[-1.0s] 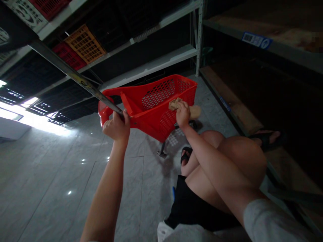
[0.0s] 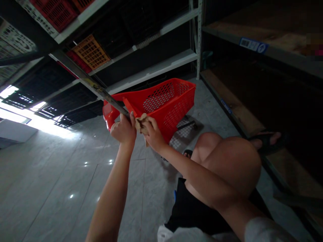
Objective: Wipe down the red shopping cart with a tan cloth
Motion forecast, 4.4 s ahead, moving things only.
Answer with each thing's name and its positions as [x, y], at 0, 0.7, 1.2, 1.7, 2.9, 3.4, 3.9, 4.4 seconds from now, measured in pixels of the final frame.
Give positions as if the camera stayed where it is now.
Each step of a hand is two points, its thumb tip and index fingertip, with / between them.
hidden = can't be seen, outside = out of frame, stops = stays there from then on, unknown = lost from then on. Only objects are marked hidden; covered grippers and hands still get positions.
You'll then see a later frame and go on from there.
tan cloth: [142, 125] hidden hidden [193, 99] hidden [133, 63] [166, 69] [196, 73]
left hand: [129, 113]/[126, 119] [132, 113]/[128, 119] [130, 115]/[127, 121] [128, 116]/[125, 122] [166, 99]/[165, 100] [142, 105]/[146, 111] [159, 91]/[162, 92] [140, 102]/[141, 110]

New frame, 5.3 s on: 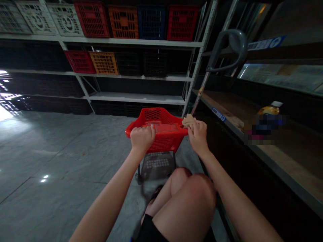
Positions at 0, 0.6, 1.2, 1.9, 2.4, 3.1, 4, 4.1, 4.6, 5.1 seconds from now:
red shopping cart: [158, 134] [168, 135] [169, 133] [173, 133] [174, 133] [180, 130] [180, 129] [180, 128] [182, 122] [173, 123]
tan cloth: [188, 121] [200, 126] [188, 121] [191, 121] [204, 120] [198, 120] [182, 133] [177, 135] [189, 128] [175, 130]
left hand: [151, 126]/[148, 133] [164, 131]/[158, 137] [165, 130]/[160, 136] [175, 132]/[169, 135] [161, 127]/[157, 136] [180, 126]/[175, 116] [178, 138]/[181, 129] [173, 138]/[176, 130] [192, 129]/[188, 127] [172, 130]/[172, 128]
right hand: [187, 126]/[185, 124] [201, 128]/[198, 124] [173, 134]/[167, 128] [186, 138]/[180, 128] [207, 121]/[199, 118] [199, 127]/[193, 120] [196, 124]/[188, 120] [197, 123]/[190, 120] [198, 118]/[190, 116] [201, 116]/[201, 124]

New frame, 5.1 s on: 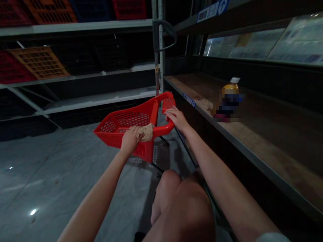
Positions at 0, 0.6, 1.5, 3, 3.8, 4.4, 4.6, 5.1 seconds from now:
red shopping cart: [135, 129] [127, 130] [129, 133] [140, 134] [137, 135] [139, 135] stops
tan cloth: [145, 132] [163, 127] [152, 129] [165, 138] [151, 131] [118, 142] [108, 146] [134, 145]
left hand: [140, 134]/[141, 131] [164, 131]/[158, 123] [147, 134]/[145, 126] [157, 143]/[163, 140] [147, 134]/[150, 127] [114, 144]/[114, 143] [107, 145]/[106, 144] [131, 142]/[131, 140]
right hand: [164, 112]/[167, 121] [162, 111]/[164, 119] [154, 119]/[153, 122] [175, 127]/[168, 119] [154, 134]/[150, 124] [156, 134]/[152, 128] [152, 132]/[151, 128] [155, 137]/[151, 133]

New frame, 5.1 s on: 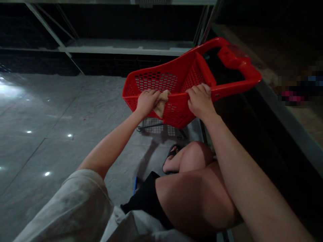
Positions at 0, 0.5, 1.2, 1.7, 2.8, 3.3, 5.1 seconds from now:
red shopping cart: [173, 93] [176, 93] [177, 92] [176, 91] [180, 93] [183, 94] [177, 90]
tan cloth: [161, 103] [166, 96] [199, 96] hidden [142, 107] [169, 112] hidden
left hand: [158, 98]/[159, 97] [161, 101]/[164, 96] [196, 104]/[199, 101] [185, 111]/[187, 111] [138, 104]/[140, 100] [169, 107]/[169, 106] [159, 102]/[158, 104]
right hand: [189, 99]/[185, 94] [191, 99]/[184, 91] [209, 95]/[200, 89] [191, 99]/[185, 89] [199, 102]/[189, 96] [194, 104]/[185, 100] unknown

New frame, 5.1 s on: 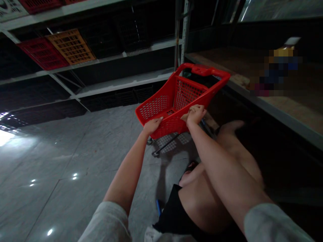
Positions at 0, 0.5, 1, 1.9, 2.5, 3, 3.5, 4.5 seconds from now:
red shopping cart: [174, 106] [175, 105] [175, 99] [171, 101] [167, 101] [167, 100] [164, 99] [168, 98]
tan cloth: hidden [168, 126] [177, 121] [167, 128] [160, 133] [165, 125] [160, 126] [174, 125]
left hand: [163, 119]/[161, 121] [162, 119]/[162, 121] [170, 114]/[168, 119] [161, 118]/[156, 124] [154, 117]/[152, 123] [156, 118]/[153, 124] [147, 113]/[148, 119] [158, 119]/[159, 118]

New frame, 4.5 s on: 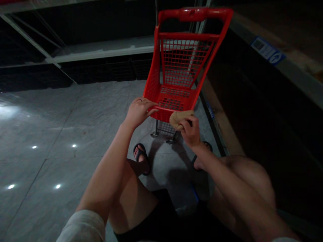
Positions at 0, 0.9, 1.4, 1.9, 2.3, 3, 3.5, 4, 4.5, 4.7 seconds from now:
red shopping cart: [179, 77] [177, 76] [177, 76] [176, 74] [176, 74] [178, 75] [179, 78] [174, 81] [161, 82] [153, 82]
tan cloth: [180, 120] [183, 112] [185, 115] [176, 119] [173, 121] [170, 128] [217, 113] [205, 117] [194, 121] [191, 117]
left hand: [160, 109]/[160, 107] [170, 110]/[170, 110] [167, 108]/[164, 111] [168, 109]/[167, 111] [164, 107]/[165, 109] [169, 110]/[167, 111] [175, 116]/[176, 111] [183, 118]/[180, 113] [171, 106]/[166, 103] [170, 105]/[165, 104]
right hand: [181, 123]/[178, 123] [182, 118]/[179, 118] [191, 116]/[187, 106] [179, 119]/[175, 116] [173, 125]/[170, 126] [179, 120]/[173, 117] [222, 114]/[224, 107] unknown

